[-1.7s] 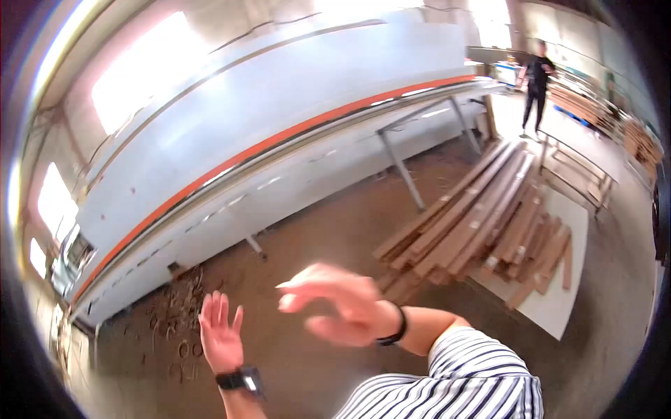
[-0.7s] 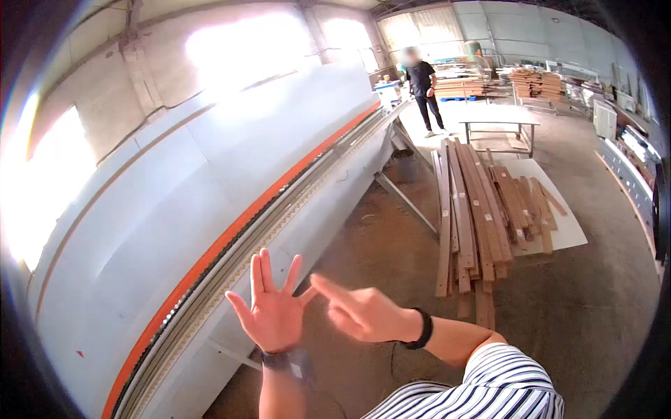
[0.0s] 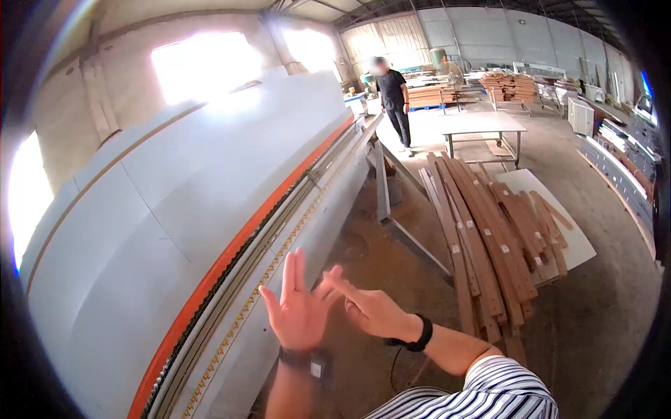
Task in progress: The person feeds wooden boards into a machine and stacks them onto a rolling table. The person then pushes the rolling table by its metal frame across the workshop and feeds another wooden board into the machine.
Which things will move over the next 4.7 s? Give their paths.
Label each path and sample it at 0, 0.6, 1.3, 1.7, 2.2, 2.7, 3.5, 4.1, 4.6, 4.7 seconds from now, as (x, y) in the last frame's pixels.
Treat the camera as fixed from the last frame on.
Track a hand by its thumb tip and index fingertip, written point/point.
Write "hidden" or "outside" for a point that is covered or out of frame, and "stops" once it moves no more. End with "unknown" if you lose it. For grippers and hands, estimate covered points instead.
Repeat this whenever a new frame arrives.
metal-framed rolling cart loaded with boards: (482, 225) (482, 225) (440, 194) (444, 189) (449, 188) (449, 208) (465, 247) (517, 281) (500, 348) (492, 362)
left hand: (258, 288)/(294, 253) (249, 206)/(268, 190) (277, 180)/(290, 171) (299, 177)/(309, 169) (304, 193)/(309, 184) (289, 218)/(296, 207) (291, 188)/(308, 177) (392, 317)/(394, 315) (338, 407)/(323, 381) outside
right hand: (352, 311)/(332, 273) (305, 228)/(293, 204) (373, 220)/(391, 207) (375, 217)/(392, 206) (378, 220)/(393, 208) (394, 252)/(405, 238) (435, 325)/(438, 309) (485, 365)/(484, 350) (494, 418)/(515, 393) outside/(503, 402)

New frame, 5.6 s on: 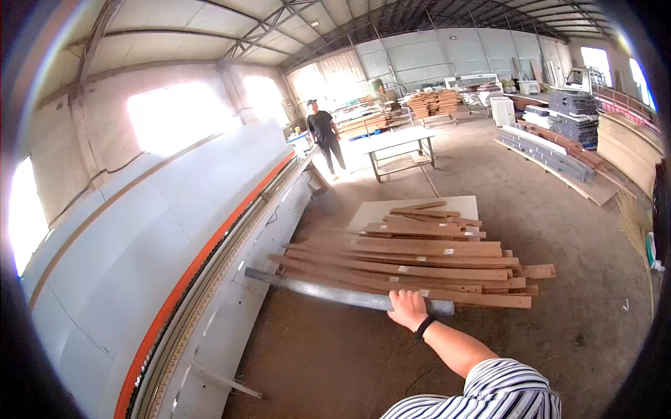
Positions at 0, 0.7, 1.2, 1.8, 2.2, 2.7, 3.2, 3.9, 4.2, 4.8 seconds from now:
metal-framed rolling cart loaded with boards: (404, 260) (460, 314) outside (532, 405) hidden hidden hidden hidden hidden hidden
right hand: (391, 311)/(397, 297) (473, 368)/(479, 351) (474, 418)/(480, 390) outside/(534, 410) unknown

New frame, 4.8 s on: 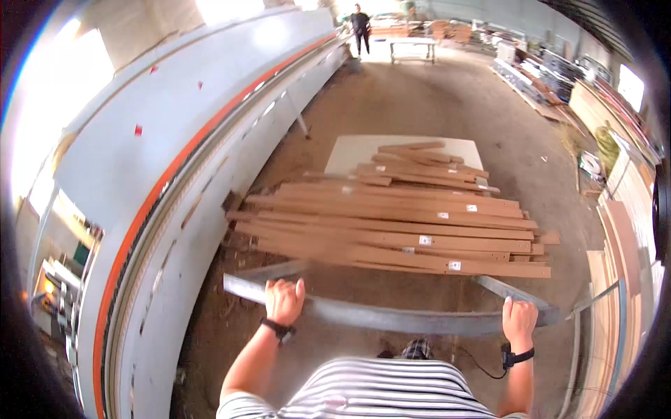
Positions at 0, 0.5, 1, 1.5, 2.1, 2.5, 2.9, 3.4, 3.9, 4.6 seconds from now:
metal-framed rolling cart loaded with boards: (393, 220) (420, 274) (378, 306) (383, 293) (469, 323) (469, 283) (461, 282) (504, 297) (467, 300) (504, 277)
left hand: (302, 283)/(295, 297) (289, 327)/(285, 340) (289, 352)/(282, 357) (290, 359)/(287, 366) (308, 337)/(301, 346) (308, 331)/(298, 341) (291, 327)/(284, 328) (291, 323)/(277, 333) (313, 366)/(300, 375) (303, 376)/(290, 378)
right hand: (508, 298)/(511, 313) (505, 353)/(507, 363) (502, 372)/(510, 373) (513, 369)/(514, 376) (529, 343)/(531, 352) (535, 341)/(535, 347) (546, 333)/(542, 342) (559, 321)/(554, 336) (570, 315)/(567, 323) (577, 321)/(573, 332)

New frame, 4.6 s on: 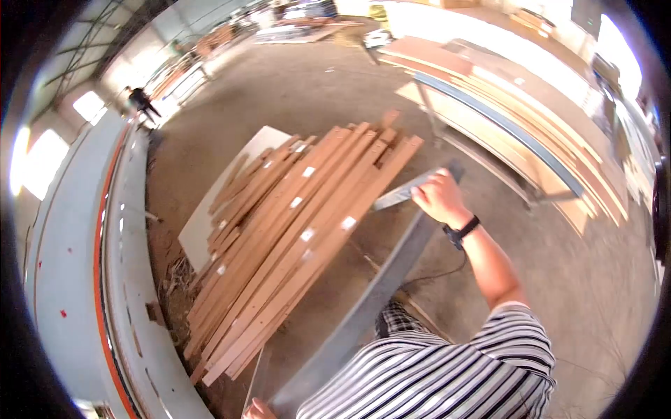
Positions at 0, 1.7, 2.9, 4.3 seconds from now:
metal-framed rolling cart loaded with boards: (294, 230) outside outside hidden
left hand: (260, 399)/(261, 406) outside unknown
right hand: (414, 191)/(425, 200) (534, 395)/(536, 389) (581, 409)/(580, 405) (593, 396)/(595, 384)

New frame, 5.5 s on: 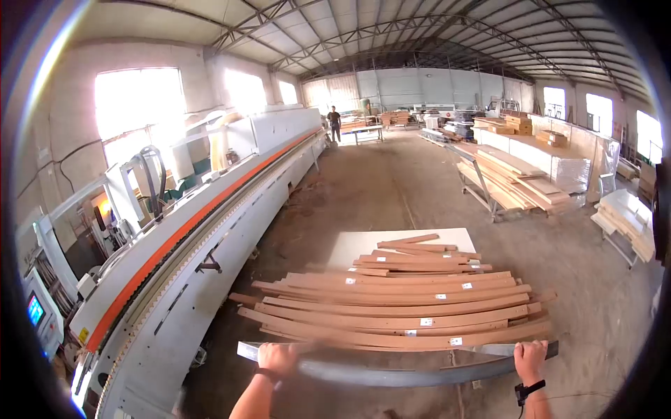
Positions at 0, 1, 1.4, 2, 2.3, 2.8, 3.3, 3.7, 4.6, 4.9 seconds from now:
metal-framed rolling cart loaded with boards: (398, 299) outside hidden hidden hidden hidden hidden hidden outside outside
left hand: (294, 346)/(284, 355) outside unknown

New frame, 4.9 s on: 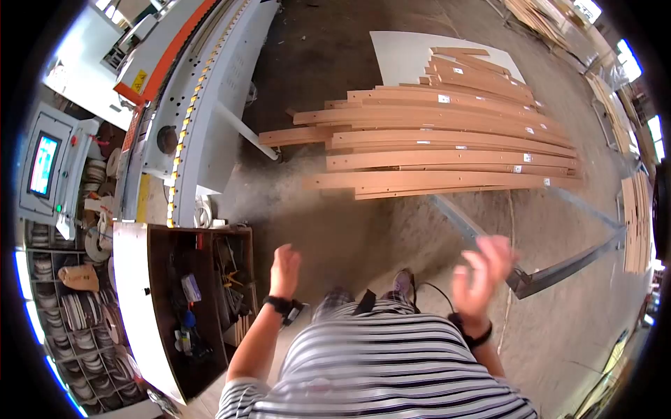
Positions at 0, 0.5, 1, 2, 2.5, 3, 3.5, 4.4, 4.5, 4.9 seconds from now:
metal-framed rolling cart loaded with boards: (451, 136) (451, 136) (451, 136) (451, 136) (460, 92) (488, 93) (480, 83) (469, 89) (474, 91) (463, 91)
long narrow wooden board: (451, 180) (442, 190) (421, 168) (416, 150) (422, 168) (435, 180) (448, 173) (420, 148) stops
left hand: (295, 256)/(289, 247) (250, 238)/(244, 234) (251, 153)/(258, 155) (239, 116)/(242, 121) (224, 125)/(231, 134) (233, 135)/(237, 144) (241, 133)/(244, 140) (204, 123)/(210, 130) (199, 123)/(208, 128) (191, 120)/(200, 125)
right hand: (464, 266)/(469, 253) (397, 187)/(398, 170) (366, 132)/(367, 122) (486, 185)/(506, 176) (572, 273)/(557, 275) (559, 285)/(542, 280) (564, 273)/(554, 275) (569, 265)/(551, 264) (574, 261)/(556, 263) (553, 277)/(541, 271)

